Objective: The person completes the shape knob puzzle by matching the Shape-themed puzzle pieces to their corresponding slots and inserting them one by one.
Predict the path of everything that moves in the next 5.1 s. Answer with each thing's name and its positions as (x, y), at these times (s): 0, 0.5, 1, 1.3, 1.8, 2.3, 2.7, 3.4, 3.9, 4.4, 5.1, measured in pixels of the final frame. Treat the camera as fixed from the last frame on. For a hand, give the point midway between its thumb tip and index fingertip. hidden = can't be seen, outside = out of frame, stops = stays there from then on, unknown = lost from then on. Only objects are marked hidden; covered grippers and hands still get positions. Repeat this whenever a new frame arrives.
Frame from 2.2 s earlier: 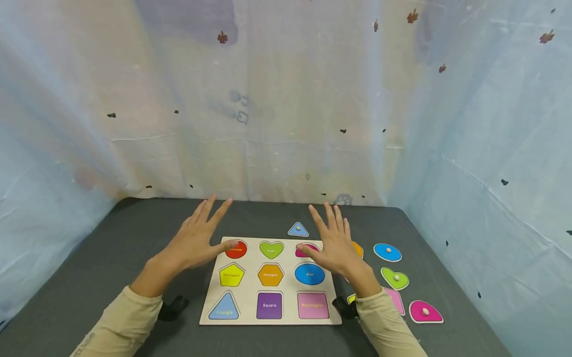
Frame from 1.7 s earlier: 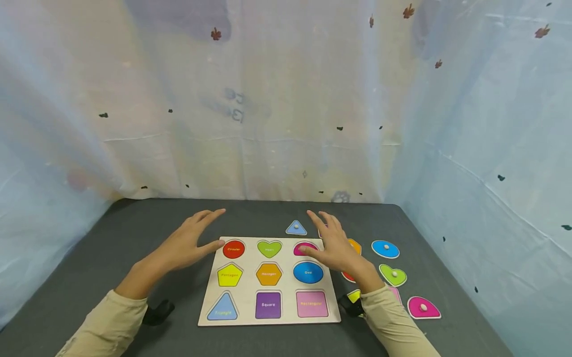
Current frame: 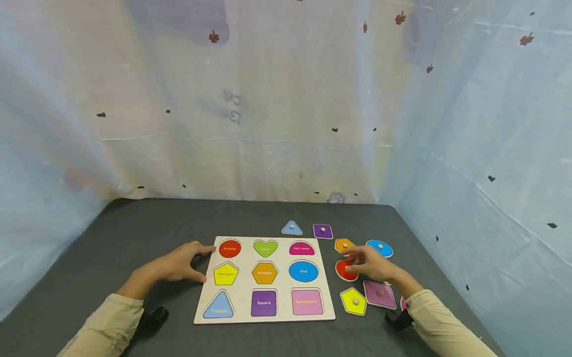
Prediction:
red circle puzzle piece: (347, 270) (347, 271) (346, 270) (343, 266) (330, 260) (311, 256) (301, 253) (275, 249) (261, 248) (246, 247) (229, 247)
right hand: (340, 264) (341, 269) (343, 272) (339, 267) (325, 260) (307, 256) (296, 254) (271, 249) (256, 248) (242, 248) (226, 248)

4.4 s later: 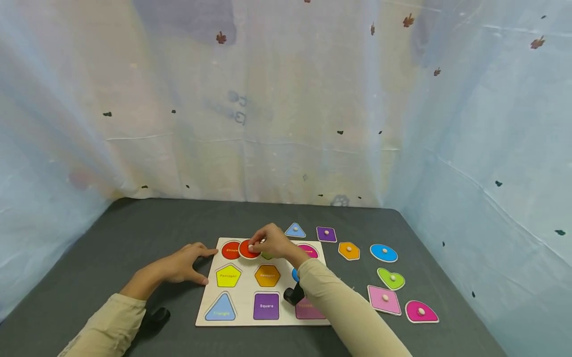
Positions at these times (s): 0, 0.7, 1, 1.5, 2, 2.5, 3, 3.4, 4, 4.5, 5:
red circle puzzle piece: (249, 249) (233, 248) stops
right hand: (245, 250) (228, 249) (227, 250) (227, 252) (230, 244) (240, 240) (251, 240) (258, 247) (280, 255) (294, 263) (305, 265)

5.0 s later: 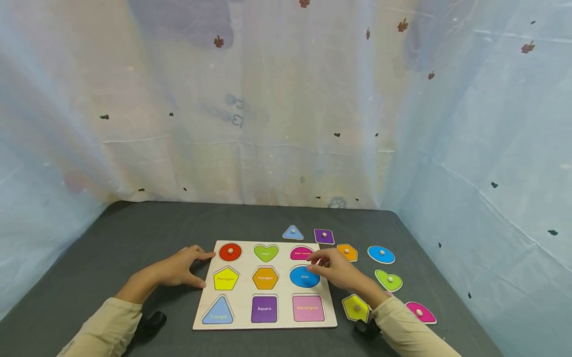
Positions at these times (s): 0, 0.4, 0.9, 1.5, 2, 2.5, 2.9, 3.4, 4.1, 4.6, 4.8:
green heart puzzle piece: (389, 281) (389, 281) (389, 281) (389, 281) (389, 281) (388, 281) (388, 281) (388, 278) (375, 274) (364, 273) (358, 273)
right hand: (304, 267) (322, 265) (341, 263) (362, 264) (376, 269) (383, 279) (385, 282) (385, 279) (374, 275) (364, 275) (358, 275)

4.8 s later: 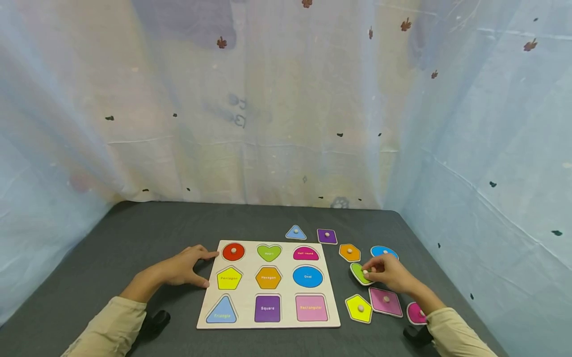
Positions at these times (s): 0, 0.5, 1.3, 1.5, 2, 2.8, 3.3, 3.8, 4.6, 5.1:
green heart puzzle piece: (361, 274) (350, 273) (333, 268) (327, 267) (316, 262) (301, 256) (290, 254) (282, 252) (270, 252) (268, 251)
right hand: (360, 275) (349, 275) (331, 271) (326, 269) (314, 264) (298, 258) (288, 255) (280, 253) (268, 254) (265, 254)

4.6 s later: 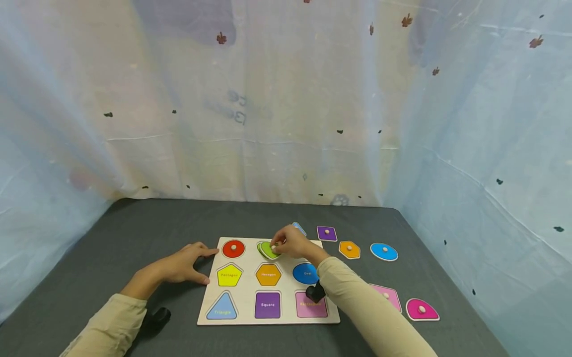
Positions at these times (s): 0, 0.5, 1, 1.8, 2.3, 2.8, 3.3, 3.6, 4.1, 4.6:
right hand: (268, 251) (265, 251) (264, 251) (263, 249) (265, 247) (270, 249) (278, 253) (285, 255) (301, 260) (319, 262)

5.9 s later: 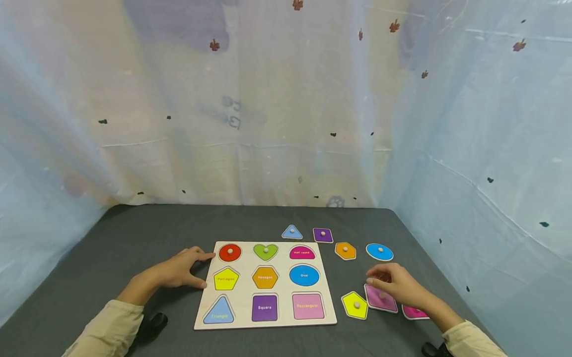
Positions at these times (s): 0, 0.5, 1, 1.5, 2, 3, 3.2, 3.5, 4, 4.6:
magenta half-circle puzzle piece: (415, 311) (415, 311) (419, 309) (418, 309) (415, 304) (389, 285) (384, 282) (376, 277) (362, 272) (352, 268)
right hand: (364, 281) (389, 287) (411, 305) (414, 310) (412, 306) (388, 287) (381, 284) (374, 280) (359, 275) (349, 270)

